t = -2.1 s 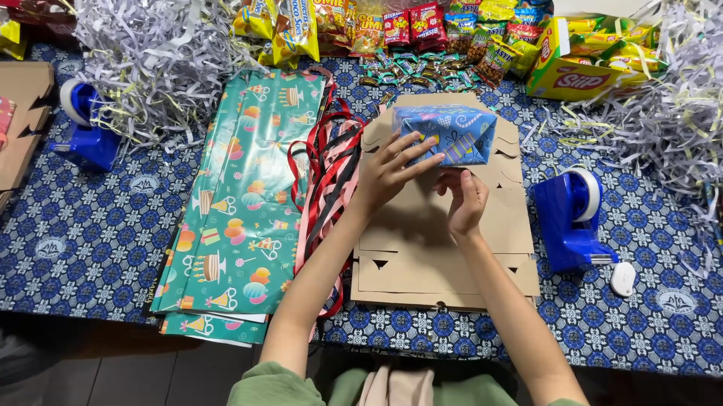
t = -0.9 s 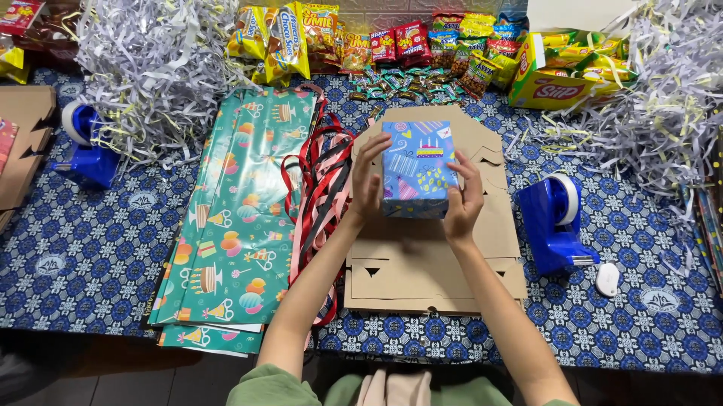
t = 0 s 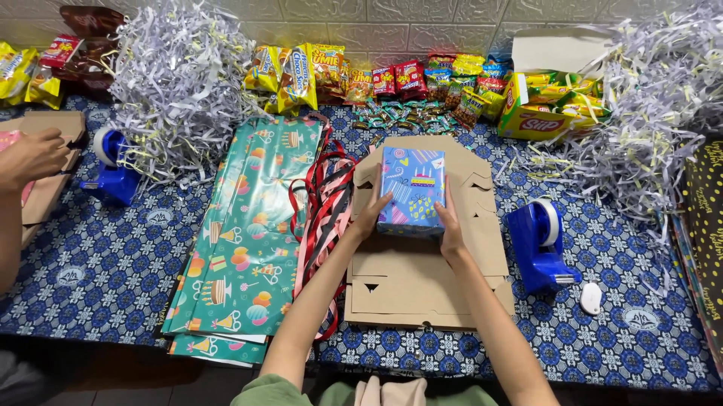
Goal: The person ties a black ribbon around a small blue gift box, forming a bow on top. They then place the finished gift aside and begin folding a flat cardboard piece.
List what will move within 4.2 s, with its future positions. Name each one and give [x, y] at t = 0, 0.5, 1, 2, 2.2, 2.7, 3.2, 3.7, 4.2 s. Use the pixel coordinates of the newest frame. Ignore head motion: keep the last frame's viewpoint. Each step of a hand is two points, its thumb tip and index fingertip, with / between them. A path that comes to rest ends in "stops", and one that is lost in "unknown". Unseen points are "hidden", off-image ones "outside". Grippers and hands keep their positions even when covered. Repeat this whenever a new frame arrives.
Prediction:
small blue wrapped gift box: [411, 191] [413, 193] [426, 211] stops
black ribbon: hidden hidden hidden hidden hidden [331, 178] [363, 200] [378, 232] [458, 189]
left hand: [393, 192]/[379, 164] [389, 193]/[382, 163] [390, 192]/[398, 178] [344, 206]/[334, 205] [338, 199]/[334, 200] [339, 183]/[336, 183] [353, 207]/[359, 204] [359, 238]/[363, 247] [326, 238]/[325, 249]
right hand: [435, 203]/[446, 176] [434, 212]/[452, 178] [446, 232]/[467, 196] [444, 241]/[468, 207] [449, 244]/[468, 206] [447, 242]/[474, 203] [412, 211]/[398, 190] [399, 218]/[400, 238] [604, 139]/[591, 148]

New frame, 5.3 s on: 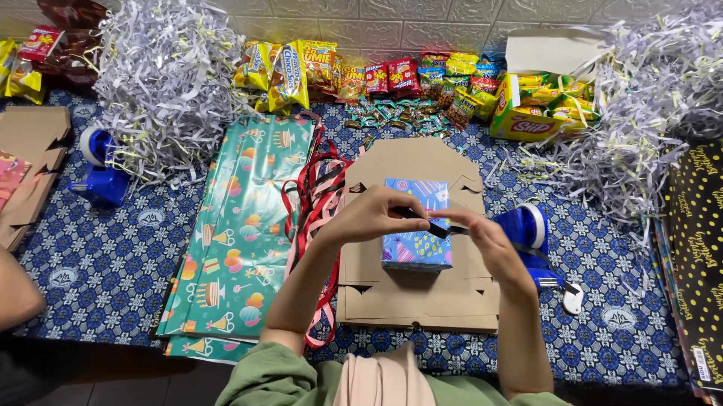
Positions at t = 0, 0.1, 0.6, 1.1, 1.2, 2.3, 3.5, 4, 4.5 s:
small blue wrapped gift box: [417, 231] [417, 231] [417, 231] [417, 231] [417, 231] [474, 212] [504, 218] stops
black ribbon: [441, 231] [441, 229] [408, 176] [402, 179] [403, 178] [412, 183] [424, 181] [424, 188] [425, 191]
left hand: [425, 228]/[429, 224] [426, 223]/[429, 220] [342, 170]/[343, 168] [356, 182]/[353, 183] [358, 182]/[354, 182] [380, 184]/[378, 179] [372, 200]/[370, 194] [387, 218]/[385, 224] [377, 208]/[391, 208]
right hand: [477, 218]/[433, 215] [454, 227]/[427, 243] [471, 188]/[466, 194] [445, 177]/[448, 175] [449, 175]/[464, 165] [466, 266]/[500, 231] [499, 272]/[532, 240] stops

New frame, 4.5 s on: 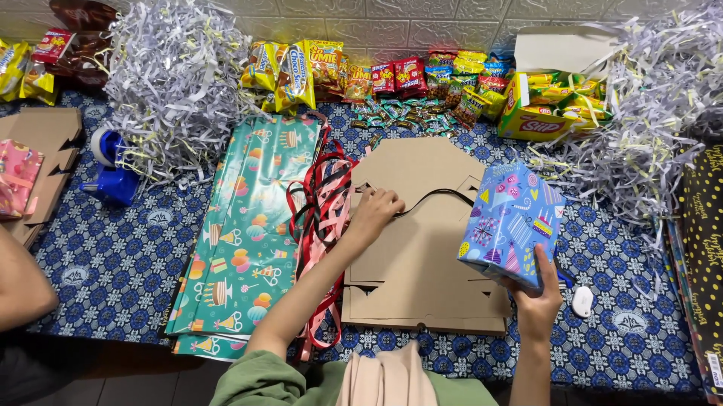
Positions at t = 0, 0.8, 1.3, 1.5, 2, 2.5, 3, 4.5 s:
small blue wrapped gift box: [512, 224] [525, 226] [540, 222] [513, 220] [501, 220] [501, 220] [444, 229] [425, 235]
black ribbon: [432, 193] [450, 197] [440, 231] [431, 226] [422, 253] [422, 233] [397, 230] [463, 235]
left hand: [383, 210]/[397, 210] [421, 220]/[434, 216] [415, 228]/[426, 224] [403, 222]/[406, 221] [387, 242]/[384, 245] [385, 220]/[381, 224] [374, 230]/[375, 224] [390, 222]/[386, 223]
right hand: [507, 279]/[538, 246] [517, 284]/[557, 254] [526, 281]/[570, 254] [509, 278]/[544, 246] [496, 274]/[530, 243] [497, 276]/[530, 244] [451, 283]/[471, 245] [466, 242]/[468, 236]

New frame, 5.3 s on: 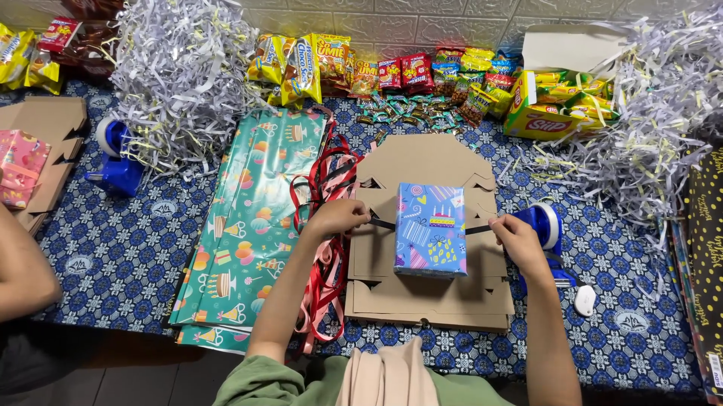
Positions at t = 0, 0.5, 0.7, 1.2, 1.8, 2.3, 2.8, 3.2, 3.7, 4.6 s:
left hand: [365, 220]/[363, 224] [324, 228]/[321, 231] [303, 224]/[299, 228] [261, 217]/[242, 234] [246, 212]/[242, 220] [310, 178]/[303, 187] [351, 176]/[355, 179] [367, 183]/[361, 179] [363, 190]/[350, 188] [376, 173]/[374, 164]
right hand: [492, 223]/[492, 236] [515, 220]/[513, 229] [523, 222]/[518, 226] [538, 229]/[542, 240] [559, 228]/[558, 237] [542, 207]/[535, 213] [530, 204]/[509, 215] [497, 224]/[483, 209] [480, 225]/[470, 216] [503, 204]/[495, 199]

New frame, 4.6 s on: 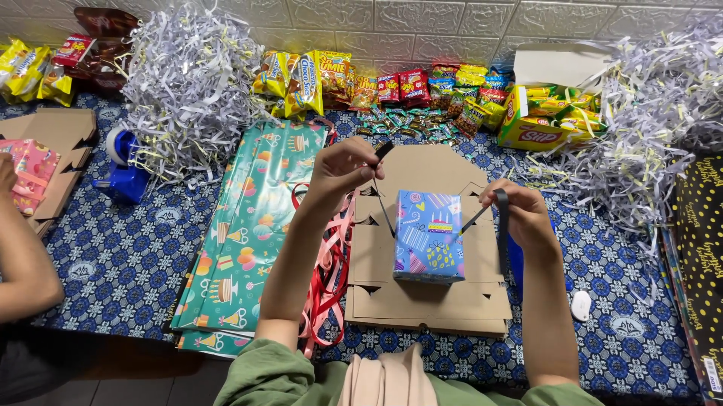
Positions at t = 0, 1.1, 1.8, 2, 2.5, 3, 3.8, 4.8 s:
black ribbon: [387, 219] [408, 207] [432, 194] [475, 211] [474, 202] [475, 197] [477, 188] [468, 185]
left hand: [377, 172]/[375, 164] [443, 159]/[447, 152] [474, 157]/[473, 143] [481, 159]/[479, 145] [484, 164]/[482, 150] [472, 146]/[471, 134] [491, 155]/[492, 143] [474, 176]/[477, 155]
right hand: [498, 205]/[490, 200] [496, 183]/[494, 178] [496, 172]/[494, 171] [495, 171]/[495, 167] [493, 163]/[493, 159] [495, 161]/[495, 157] [473, 148]/[493, 140] [468, 161]/[492, 139]

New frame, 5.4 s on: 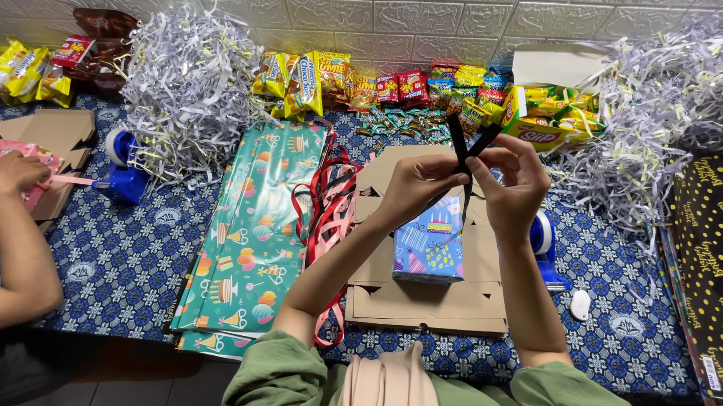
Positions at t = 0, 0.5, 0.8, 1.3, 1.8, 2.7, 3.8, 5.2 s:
black ribbon: [467, 183] [464, 166] [463, 166] [460, 170] [458, 169] [456, 164] [440, 178] [430, 222]
left hand: [471, 180]/[473, 166] [471, 170]/[468, 154] [467, 167]/[460, 143] [460, 164]/[438, 125] [464, 166]/[450, 133] [459, 161]/[459, 145] [408, 170]/[413, 151] [345, 200]/[341, 190]
right hand: [471, 159]/[495, 133] [483, 147]/[513, 141] [482, 146]/[483, 134] [449, 182]/[460, 150] [461, 171]/[463, 166] [446, 182]/[450, 176] [497, 193]/[504, 192] [566, 224]/[568, 219]

